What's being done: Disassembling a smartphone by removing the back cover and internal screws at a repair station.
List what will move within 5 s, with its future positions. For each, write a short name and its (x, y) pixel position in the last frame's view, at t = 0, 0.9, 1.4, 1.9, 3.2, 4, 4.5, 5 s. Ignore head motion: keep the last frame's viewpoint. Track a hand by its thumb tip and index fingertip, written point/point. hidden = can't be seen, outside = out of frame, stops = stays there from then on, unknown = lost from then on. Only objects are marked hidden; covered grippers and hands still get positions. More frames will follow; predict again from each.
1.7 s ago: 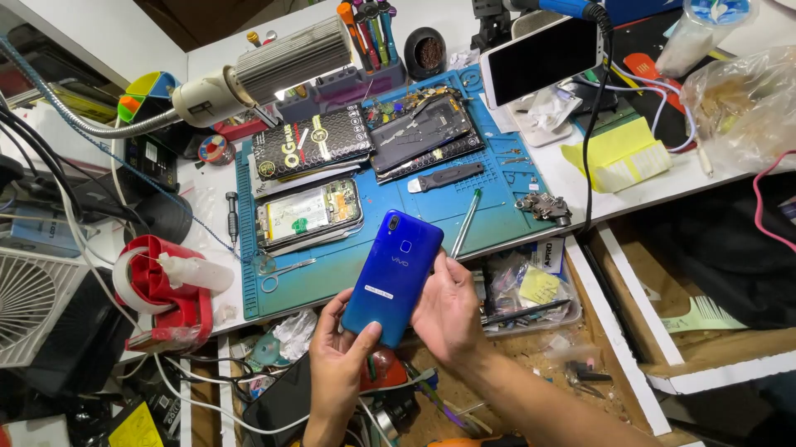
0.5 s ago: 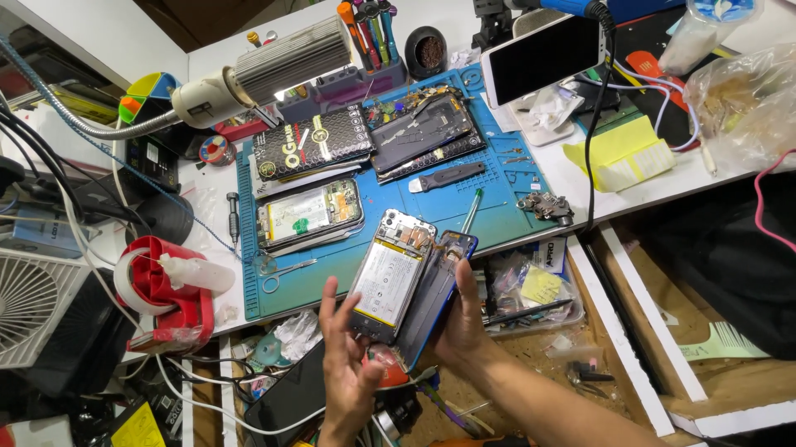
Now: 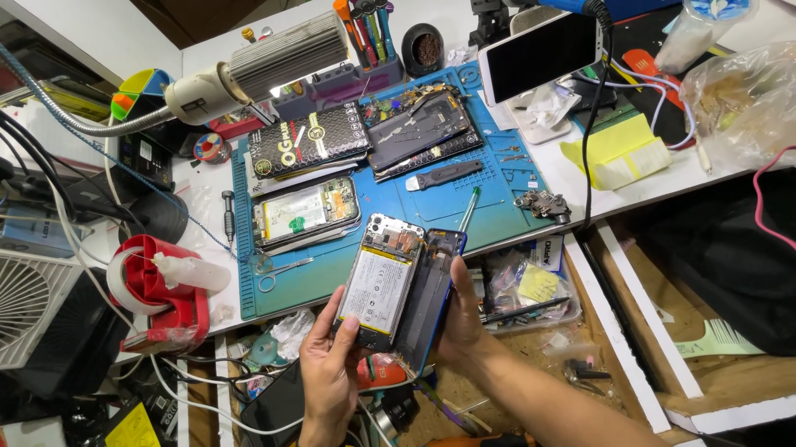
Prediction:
smartphone body with exposed battery: (382, 281) (388, 289) (388, 293) (373, 302) (337, 302) (339, 301) (366, 307) (386, 311)
blue phone back cover: (429, 298) (439, 297) (437, 300) (423, 302) (387, 286) (389, 286) (416, 301) (438, 307)
left hand: (354, 321)/(338, 289) (379, 326)/(367, 292) (377, 325)/(369, 296) (370, 330)/(362, 293) (346, 331)/(334, 290) (348, 332)/(332, 287) (378, 335)/(366, 291) (389, 333)/(381, 298)
right hand: (457, 262)/(383, 257) (467, 246)/(388, 255) (462, 249)/(383, 253) (437, 250)/(376, 275) (630, 262)/(686, 226) (685, 270)/(731, 253) (459, 287)/(411, 241) (429, 295)/(391, 306)

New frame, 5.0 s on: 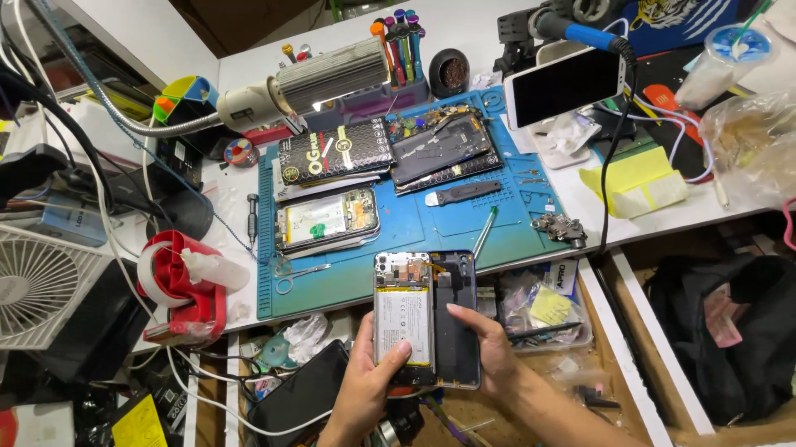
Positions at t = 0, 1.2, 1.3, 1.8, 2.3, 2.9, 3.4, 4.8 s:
smartphone body with exposed battery: (404, 318) (363, 308) (363, 308) (360, 308) (377, 316) (379, 313) (393, 320) (518, 240)
blue phone back cover: (455, 318) (413, 305) (413, 305) (409, 303) (429, 308) (428, 309) (444, 321) (578, 263)
green-capped pen: (485, 232) (485, 232) (485, 232) (485, 232) (485, 232) (485, 232) (485, 232) (471, 252)
left hand: (407, 339)/(398, 305) (369, 336)/(356, 302) (368, 337)/(355, 302) (366, 330)/(356, 300) (382, 340)/(373, 306) (388, 340)/(380, 306) (394, 340)/(374, 298) (466, 288)/(445, 278)
right hand: (447, 305)/(408, 314) (768, 239)/(768, 238) (772, 235)/(771, 232) unknown

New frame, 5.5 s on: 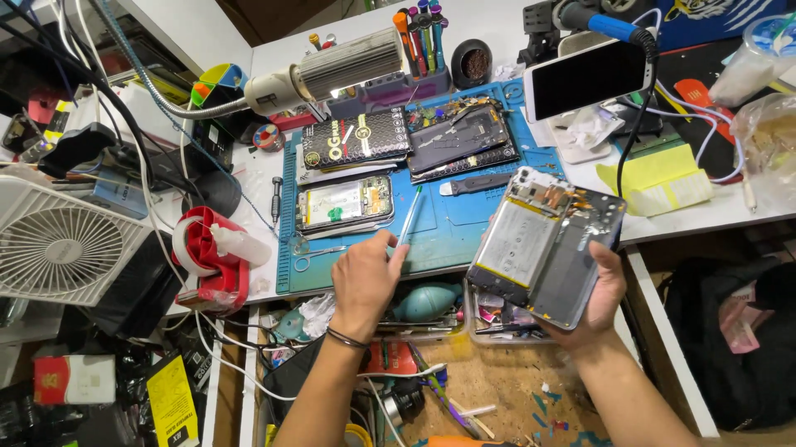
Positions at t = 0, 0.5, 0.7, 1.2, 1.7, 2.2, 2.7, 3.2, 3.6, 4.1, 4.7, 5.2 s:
smartphone body with exposed battery: (521, 236) (474, 267) (459, 283) (435, 306) (430, 275) (437, 307) (454, 283) (438, 304) (434, 303) (439, 298) stops
blue phone back cover: (578, 258) (526, 282) (508, 294) (482, 312) (484, 349) (484, 311) (502, 294) (484, 308) stops
green-capped pen: (408, 220) (409, 229) (409, 229) (413, 228) (569, 167) (579, 178) stops
left hand: (405, 250)/(395, 250) (369, 262)/(388, 231) (403, 258)/(388, 252) (392, 261)/(385, 267) (576, 212)/(571, 195) (424, 231)/(460, 216) (385, 320)/(393, 314) (427, 318)/(428, 300) (423, 315)/(421, 301) (424, 306)/(427, 294) (426, 304)/(429, 292) (426, 300)/(430, 286)
right hand: (595, 248)/(556, 210) (541, 268)/(503, 252) (514, 276)/(469, 272) (481, 297)/(438, 302) (482, 296)/(459, 314) (484, 295)/(437, 296) (509, 274)/(458, 270) (501, 274)/(432, 282) (511, 268)/(430, 279) (512, 278)/(442, 275) (507, 280)/(441, 270) (501, 285)/(441, 275)

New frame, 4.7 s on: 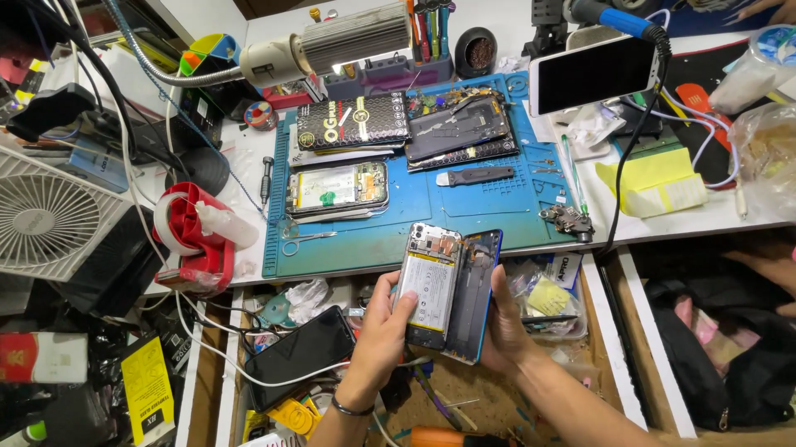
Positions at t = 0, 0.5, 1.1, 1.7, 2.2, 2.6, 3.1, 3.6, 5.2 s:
smartphone body with exposed battery: (428, 284) (429, 283) (431, 278) (432, 277) (429, 277) (432, 284) (429, 274) (427, 271) (419, 264)
left hand: (413, 291)/(417, 280) (414, 288)/(418, 274) (415, 282)/(413, 266) (410, 277)/(397, 274) (403, 214)/(416, 225) (470, 213)/(461, 209) (413, 244)/(414, 237) (419, 332)/(417, 305) (411, 332)/(421, 320)
right hand: (497, 270)/(430, 258) (491, 275)/(429, 263) (478, 279)/(436, 259) (474, 281)/(431, 261) (475, 280)/(432, 262) (479, 280)/(439, 273) (487, 275)/(449, 263) (493, 269)/(446, 260) unknown

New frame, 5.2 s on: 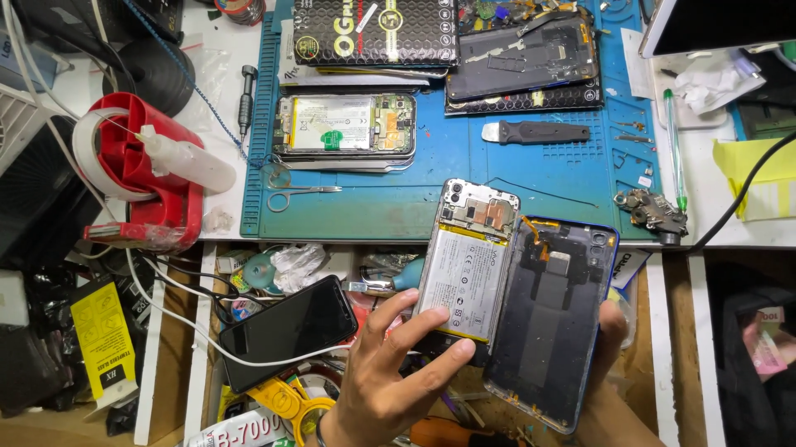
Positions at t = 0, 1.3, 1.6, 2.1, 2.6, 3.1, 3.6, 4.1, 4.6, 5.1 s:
smartphone body with exposed battery: (465, 267) (472, 267) (464, 263) (466, 264) (464, 265) (465, 264) (482, 273) (469, 269) (479, 274) (479, 268)
blue phone back cover: hidden (538, 312) (523, 304) (525, 302) (530, 302) (525, 306) (533, 295) (526, 292) (535, 302) (535, 302)
thin black adhesive strip: (544, 192) (544, 192) (544, 192) (544, 192) (544, 192) (544, 192) (544, 192) (559, 188) (514, 188) (483, 194)
left hand: (446, 361)/(463, 349) (411, 348)/(441, 330) (446, 358)/(481, 312) (479, 399)/(471, 313) (490, 397)/(479, 310) (488, 345)/(508, 280) (515, 174)/(507, 165) (498, 175)/(498, 169) (504, 174)/(503, 171) (473, 336)/(466, 353)

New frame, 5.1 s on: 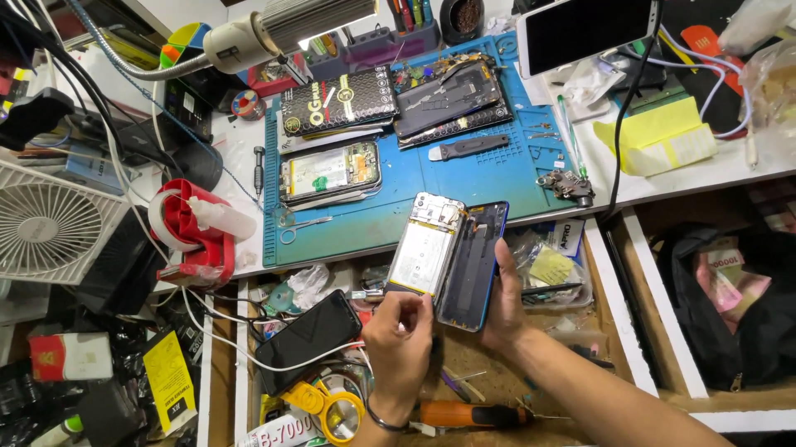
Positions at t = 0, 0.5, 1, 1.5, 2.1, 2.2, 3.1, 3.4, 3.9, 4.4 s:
smartphone body with exposed battery: (427, 248) (426, 252) (433, 253) (437, 250) (438, 251) (441, 253) (451, 245) (480, 220) (469, 228) (446, 249)
blue phone back cover: (474, 266) (473, 266) (481, 268) (483, 268) (490, 263) (492, 264) (504, 259) (537, 236) (520, 242) (493, 260)
thin black adhesive strip: (428, 199) (408, 208) (389, 217) stops
small gray precision screwdriver: (259, 171) (259, 171) (259, 171) (259, 171) (259, 171) (259, 171) (259, 171) (259, 171) (261, 153) (227, 123)
left hand: (429, 298)/(424, 311) (392, 290)/(385, 288) (360, 233)/(350, 243) (403, 275)/(402, 260) (412, 284)/(413, 273) (414, 285)/(415, 275) (293, 322)/(292, 334) (221, 248)/(243, 271) (255, 167)/(255, 157) (235, 144)/(233, 144)
right hand: (500, 244)/(436, 244) (503, 246)/(437, 241) (512, 248)/(446, 241) (514, 245)/(444, 235) (517, 242)/(449, 237) (516, 241)/(448, 237) (533, 237)/(471, 218) (575, 218)/(523, 184) (552, 216)/(499, 189) (517, 238)/(461, 225)

